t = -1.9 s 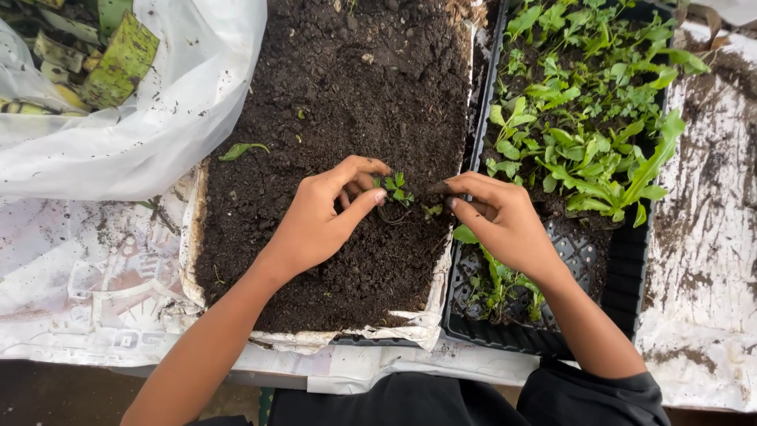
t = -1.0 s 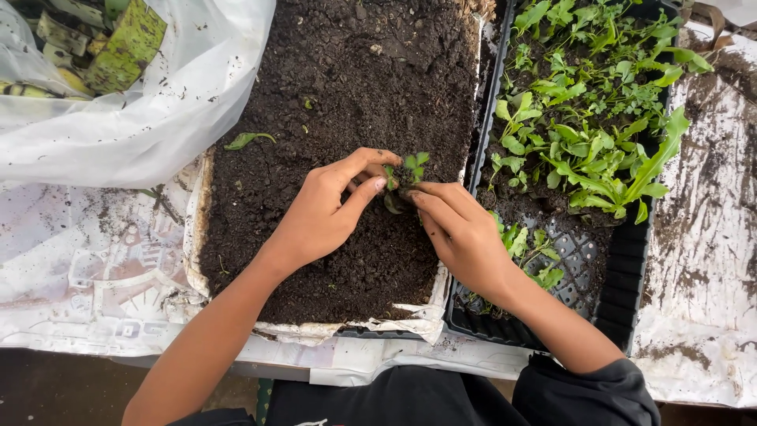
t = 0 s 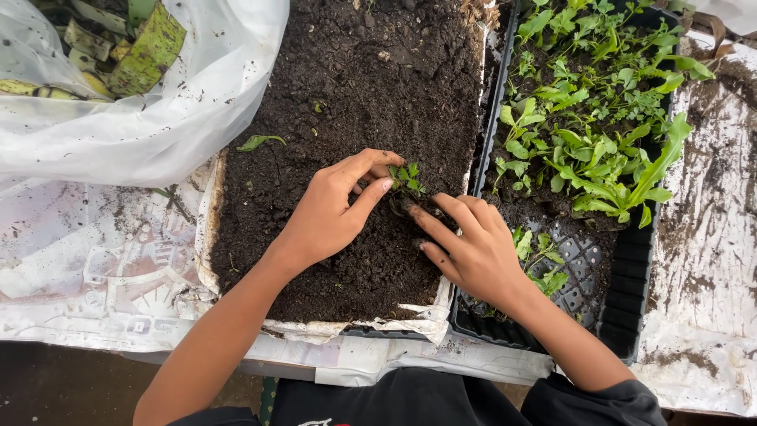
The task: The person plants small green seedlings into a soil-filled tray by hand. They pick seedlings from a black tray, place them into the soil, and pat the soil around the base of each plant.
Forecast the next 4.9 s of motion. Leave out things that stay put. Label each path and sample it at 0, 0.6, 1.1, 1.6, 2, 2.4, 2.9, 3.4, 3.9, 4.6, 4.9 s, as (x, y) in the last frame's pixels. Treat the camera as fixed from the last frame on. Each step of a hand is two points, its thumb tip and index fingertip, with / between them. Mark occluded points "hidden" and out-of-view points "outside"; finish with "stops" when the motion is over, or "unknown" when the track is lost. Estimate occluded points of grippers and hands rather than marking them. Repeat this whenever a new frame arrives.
left hand: (385, 178)/(402, 158) (388, 181)/(402, 161) (390, 185)/(406, 170) (388, 208)/(381, 211) (386, 201)/(380, 197) (383, 203)/(384, 193) stops
right hand: (423, 242)/(414, 212) (418, 230)/(409, 210) (435, 222)/(430, 211) (442, 215)/(427, 199) (442, 214)/(434, 207) (437, 214)/(431, 206) (421, 206)/(412, 198) (431, 227)/(424, 210) (414, 230)/(409, 208) (433, 224)/(426, 206) (436, 132)/(428, 95)

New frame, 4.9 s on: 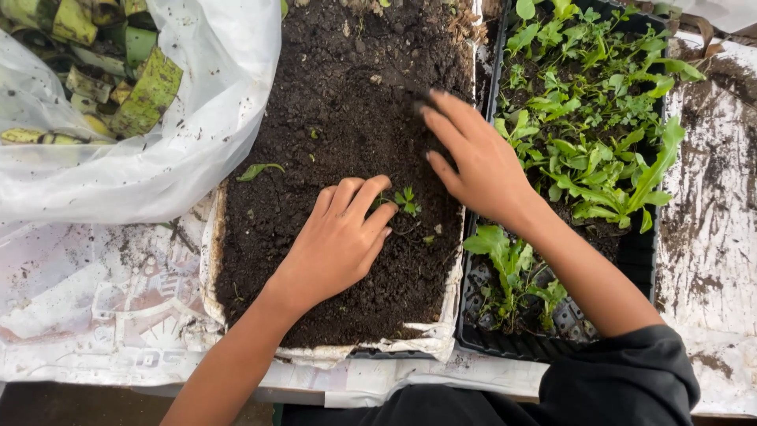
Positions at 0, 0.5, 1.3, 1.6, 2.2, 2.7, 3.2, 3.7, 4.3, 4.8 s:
right hand: (432, 152)/(422, 117) (422, 143)/(419, 109) (434, 181)/(420, 158) (431, 183)/(426, 168) (448, 226)/(436, 214) (428, 224)/(416, 212) (434, 248)/(426, 223) (421, 251)/(413, 227) (420, 252)/(409, 230) (414, 254)/(409, 226)

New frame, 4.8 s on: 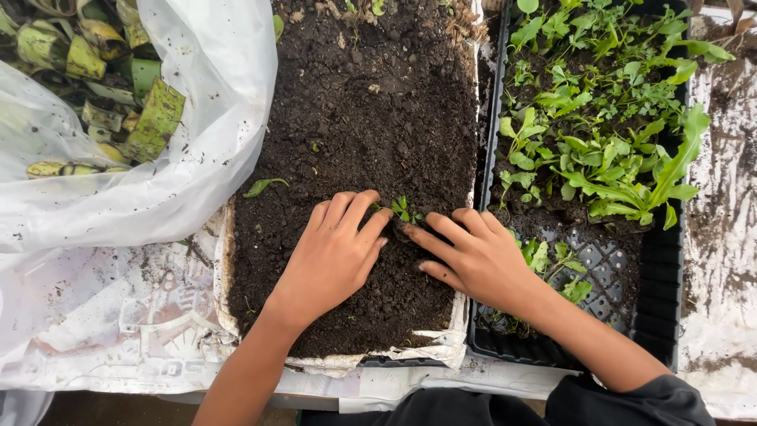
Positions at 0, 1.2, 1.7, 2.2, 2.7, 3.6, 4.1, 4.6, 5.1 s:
right hand: (418, 263)/(413, 234) (441, 200)/(429, 177) (449, 213)/(440, 209) (423, 244)/(414, 233) (429, 250)/(419, 244) (413, 262)/(413, 237) (422, 256)/(418, 236) (427, 251)/(421, 236) (425, 264)/(422, 239)

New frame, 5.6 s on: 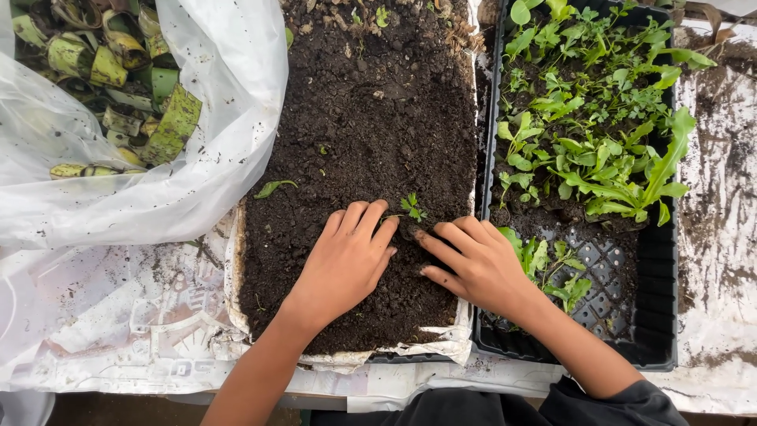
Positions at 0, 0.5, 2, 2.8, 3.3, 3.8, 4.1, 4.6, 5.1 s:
small seedling in a rolled leaf pot: (410, 217) (413, 215) (529, 204) (515, 204) stops
broad-leaved lettuce seedling: (530, 258) (530, 258) (530, 258) (530, 258) (530, 258) (531, 266) (536, 268) (567, 269) (540, 301)
left hand: (389, 248)/(392, 225) (390, 248)/(393, 225) (502, 225)/(495, 208) (498, 227)/(495, 204) (501, 271)/(506, 243) (488, 268)/(508, 260) (485, 278)/(501, 265) (468, 289)/(479, 268) (405, 301)/(403, 283)
right hand: (422, 268)/(421, 242) (442, 246)/(445, 226) (533, 233)/(544, 213) (522, 237)/(531, 218) (546, 256)/(560, 242) (521, 292)/(538, 287) (535, 304)/(544, 301) (555, 308)/(576, 303) (518, 294)/(543, 271)

